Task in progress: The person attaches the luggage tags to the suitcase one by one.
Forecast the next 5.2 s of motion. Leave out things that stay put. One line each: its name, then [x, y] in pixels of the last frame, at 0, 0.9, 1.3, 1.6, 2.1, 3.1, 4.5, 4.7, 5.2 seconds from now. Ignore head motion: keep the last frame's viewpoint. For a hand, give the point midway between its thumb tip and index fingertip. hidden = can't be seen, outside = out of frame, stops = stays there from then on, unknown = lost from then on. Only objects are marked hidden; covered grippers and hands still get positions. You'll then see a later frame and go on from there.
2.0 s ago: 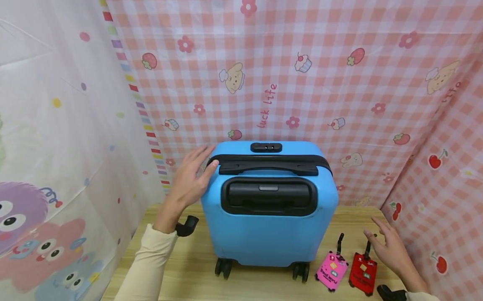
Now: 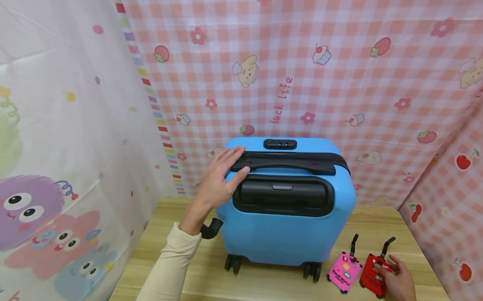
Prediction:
red luggage tag: [375, 276] [378, 278] [376, 279] [375, 278] [378, 264] [377, 244] [383, 213] [379, 212] [355, 214]
right hand: [375, 254] [371, 255] [368, 261] [366, 257] [366, 240] [365, 215] [371, 182] [367, 180] [344, 182]

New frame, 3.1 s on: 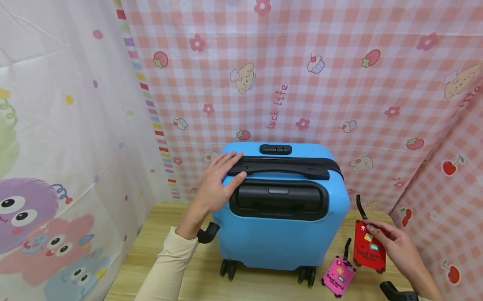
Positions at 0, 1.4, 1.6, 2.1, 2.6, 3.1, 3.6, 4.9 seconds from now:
red luggage tag: [370, 247] [374, 216] [371, 214] [348, 217] [331, 224] [321, 230] [313, 234] [285, 226]
right hand: [358, 219] [363, 186] [359, 184] [338, 186] [319, 191] [307, 195] [297, 199] [275, 189]

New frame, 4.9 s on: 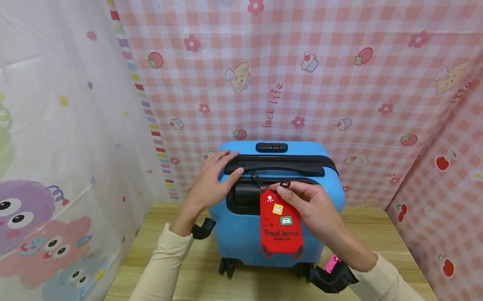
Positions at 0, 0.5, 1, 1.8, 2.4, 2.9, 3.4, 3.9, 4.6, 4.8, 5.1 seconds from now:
red luggage tag: [281, 222] [274, 225] [273, 227] [275, 220] [273, 211] [271, 207] [258, 198] [251, 198] stops
left hand: [240, 161] [251, 165] [254, 168] [256, 167] [256, 165] [255, 158] [252, 156] [250, 151] [252, 150] [252, 152] [252, 154]
right hand: [271, 186] [267, 190] [263, 192] [260, 189] [260, 185] [259, 184] [250, 177] [246, 177] [250, 168] [251, 164] [260, 161]

